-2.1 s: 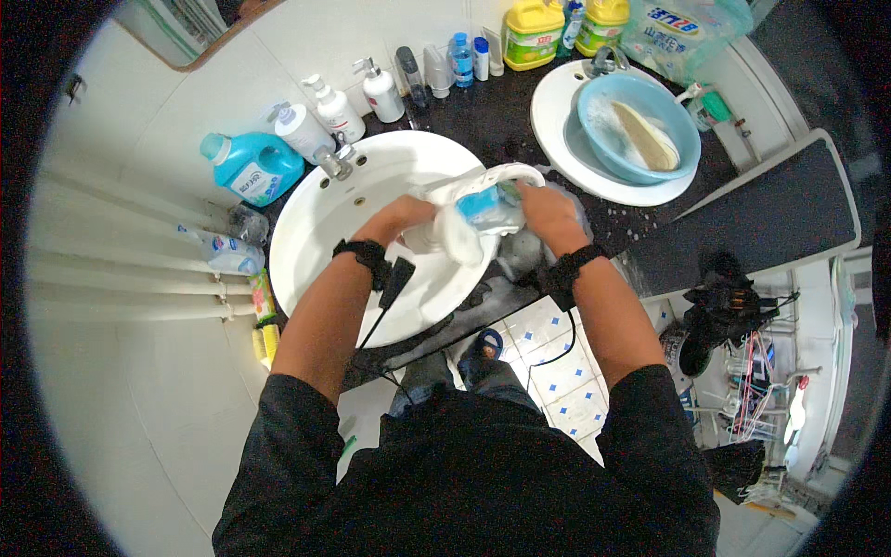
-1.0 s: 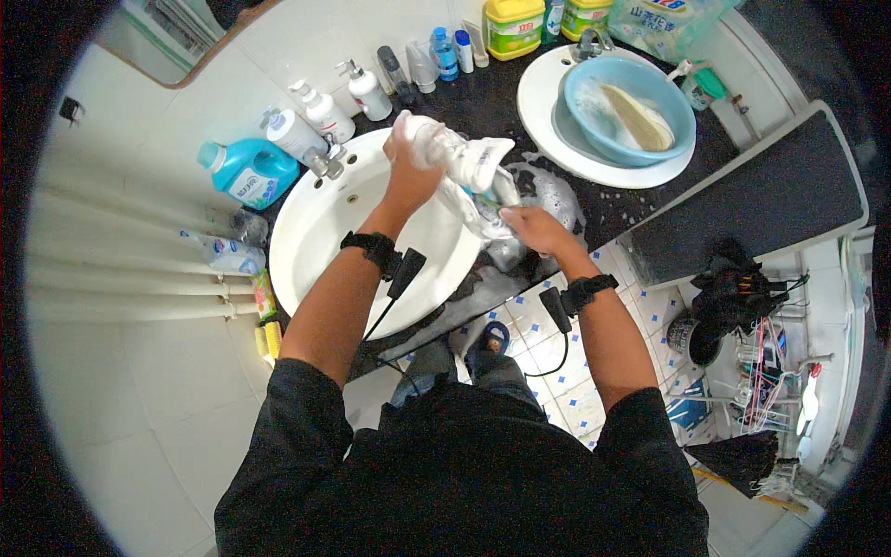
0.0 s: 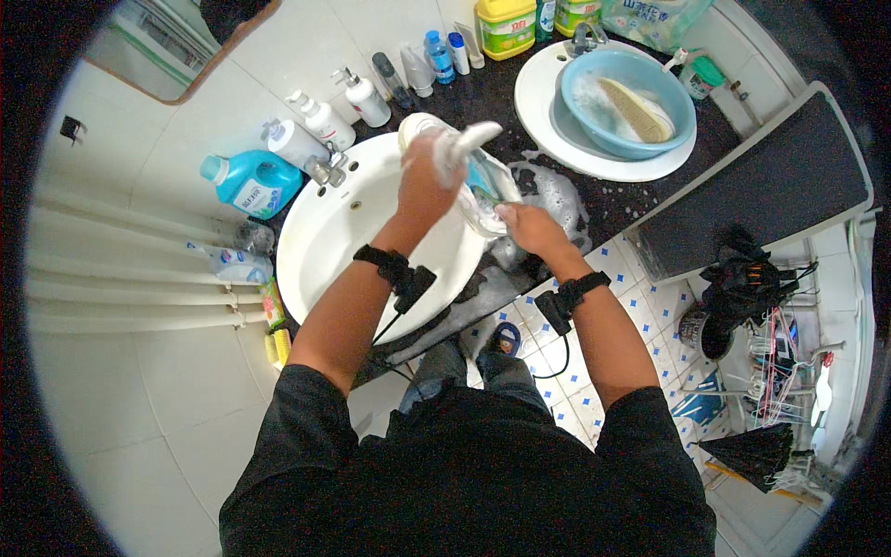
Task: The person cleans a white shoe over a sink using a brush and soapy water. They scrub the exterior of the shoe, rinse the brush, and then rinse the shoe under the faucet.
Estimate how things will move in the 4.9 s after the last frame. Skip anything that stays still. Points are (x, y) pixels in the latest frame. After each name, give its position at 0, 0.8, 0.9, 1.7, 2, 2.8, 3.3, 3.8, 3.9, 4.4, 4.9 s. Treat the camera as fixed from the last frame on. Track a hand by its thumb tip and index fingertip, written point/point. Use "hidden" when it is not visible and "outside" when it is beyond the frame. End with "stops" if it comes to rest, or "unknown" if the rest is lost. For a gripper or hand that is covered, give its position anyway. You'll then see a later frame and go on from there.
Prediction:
white sneaker: (465, 173) (464, 149) (459, 145) (454, 161) (466, 166) (464, 164) (460, 163) (469, 155) (475, 158) (470, 164) (468, 165)
green scrub brush: (490, 206) (496, 203) (490, 190) (473, 217) (483, 213) (488, 211) (489, 221) (485, 207) (486, 203) (484, 213) (473, 204)
left hand: (462, 166)/(443, 130) (447, 126)/(429, 102) (449, 124)/(430, 96) (446, 145)/(461, 119) (459, 154)/(462, 130) (460, 163)/(463, 128) (468, 157)/(463, 127) (475, 147)/(482, 117) (482, 145)/(492, 116) (475, 151)/(489, 118) (459, 165)/(475, 128)
right hand: (503, 208)/(503, 216) (507, 219)/(506, 201) (505, 217)/(501, 195) (479, 231)/(483, 232) (484, 232)/(486, 232) (494, 235)/(494, 230) (495, 238)/(499, 238) (493, 230)/(492, 223) (490, 226)/(491, 222) (492, 238)/(495, 236) (484, 226)/(485, 224)

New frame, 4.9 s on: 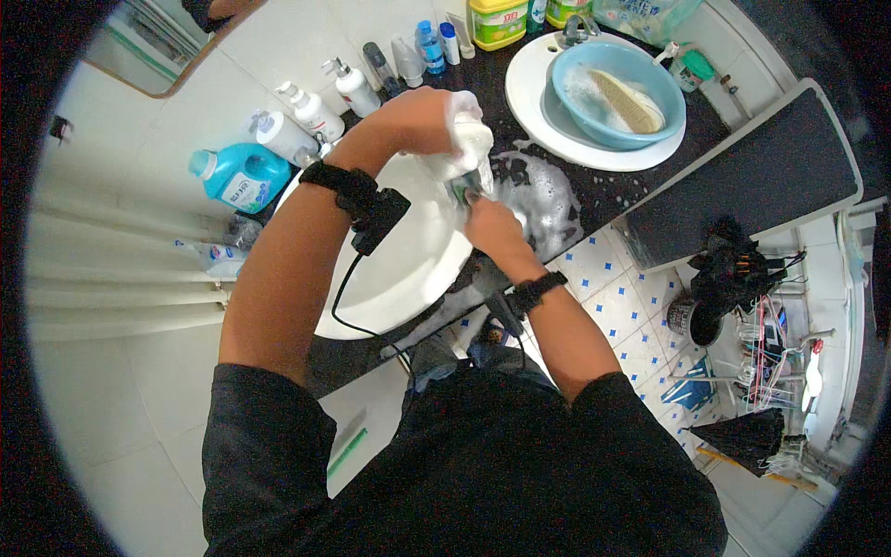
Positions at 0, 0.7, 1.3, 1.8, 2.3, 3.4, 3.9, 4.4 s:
white sneaker: (464, 155) (461, 167) (461, 174) (470, 168) (469, 164) (456, 160) (442, 165) (430, 175)
green scrub brush: (466, 194) (475, 206) (476, 214) (473, 216) (472, 205) (462, 196) (455, 198) (446, 211)
left hand: (455, 154)/(471, 118) (455, 161)/(467, 123) (456, 159)/(468, 122) (459, 162)/(462, 136) (460, 170)/(472, 128) (450, 168)/(460, 128) (429, 169)/(438, 130) (422, 172)/(428, 138)
right hand: (477, 215)/(478, 213) (478, 226)/(476, 212) (483, 235)/(481, 212) (480, 240)/(481, 213) (483, 233)/(480, 204) (470, 217)/(471, 212) (458, 214)/(454, 213) (449, 222)/(446, 224)

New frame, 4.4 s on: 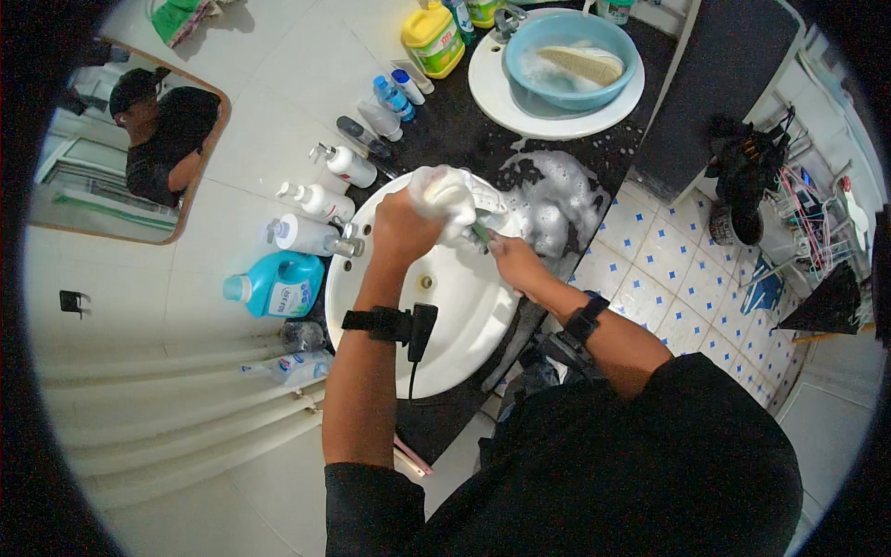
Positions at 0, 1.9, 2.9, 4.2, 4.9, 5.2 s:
white sneaker: (459, 207) (435, 238) (475, 195) (469, 192) stops
green scrub brush: (483, 234) (472, 257) (496, 229) (503, 229) (497, 227) (496, 227)
left hand: (451, 207)/(441, 175) (427, 256)/(407, 222) (467, 168)/(451, 147) (497, 241)/(454, 207) (498, 227)/(446, 204) (481, 210)/(458, 199)
right hand: (491, 243)/(488, 246) (481, 280)/(483, 268) (525, 245)/(503, 224) (513, 248)/(500, 243) (507, 242)/(499, 229) (502, 245)/(494, 226)

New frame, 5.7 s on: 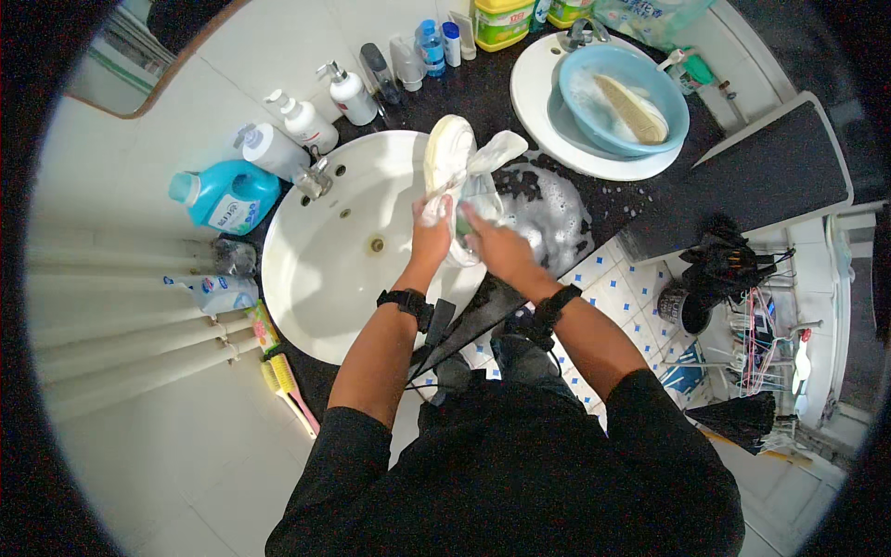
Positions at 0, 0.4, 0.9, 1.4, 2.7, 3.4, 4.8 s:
green scrub brush: (465, 220) (478, 209) (476, 216) (477, 227) (484, 206) (487, 242) (504, 203)
left hand: (444, 198)/(441, 194) (458, 201)/(447, 185) (457, 194)/(444, 201) (470, 190)/(438, 195) (469, 195)/(435, 193) (478, 196)/(450, 197) unknown
right hand: (471, 238)/(467, 204) (484, 226)/(483, 196) (484, 236)/(482, 202) (487, 238)/(485, 204) (491, 233)/(485, 199) (494, 247)/(480, 219) (512, 218)/(513, 193)

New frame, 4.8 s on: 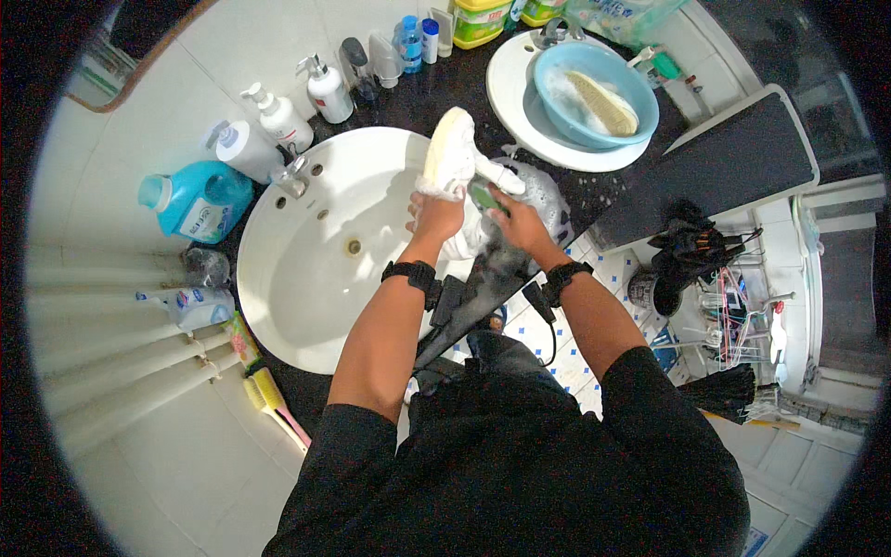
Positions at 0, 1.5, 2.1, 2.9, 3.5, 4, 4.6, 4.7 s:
white sneaker: hidden (446, 173) (451, 173) (438, 174) (463, 169) (450, 173) (459, 169) (458, 169)
green scrub brush: (484, 198) (466, 228) (472, 230) (466, 199) (485, 183) (471, 195) (478, 182) (479, 185)
right hand: (493, 211)/(493, 188) (468, 243)/(462, 214) (476, 247)/(473, 220) (476, 220)/(474, 194) (471, 198)/(473, 185) (478, 214)/(473, 189) (485, 202)/(477, 181) (483, 199)/(475, 176)

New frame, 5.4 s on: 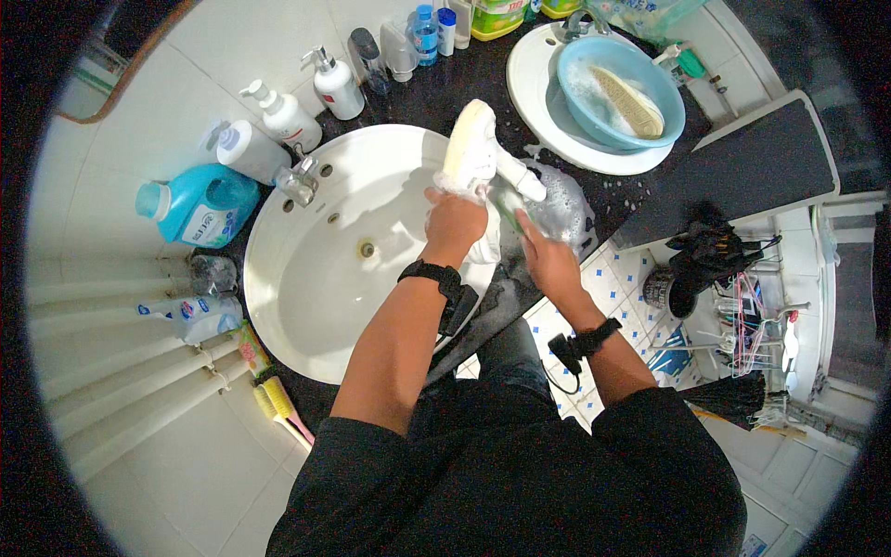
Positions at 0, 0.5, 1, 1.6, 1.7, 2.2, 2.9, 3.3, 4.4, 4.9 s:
white sneaker: (476, 167) (468, 165) (479, 165) (470, 163) (485, 159) (468, 162) (458, 166) (464, 210) (453, 399) (481, 344)
green scrub brush: (508, 210) (504, 208) (514, 210) (493, 206) (493, 202) (497, 181) (504, 195) (562, 205) (724, 411) (735, 324)
left hand: (478, 190)/(440, 195) (474, 188)/(442, 190) (483, 190)/(448, 192) (478, 187)/(447, 184) (485, 185)/(456, 175) (476, 188)/(457, 177) (459, 191)/(443, 176) (453, 208)/(447, 204) (344, 383)/(374, 354) (401, 337)/(452, 312)
right hand: (527, 242)/(518, 210) (521, 239)/(515, 209) (525, 231)/(522, 206) (503, 219)/(502, 197) (497, 197)/(497, 178) (486, 192)/(491, 185) (513, 216)/(513, 187) (538, 234)/(563, 199) (533, 509)/(613, 401) (627, 377)/(657, 305)

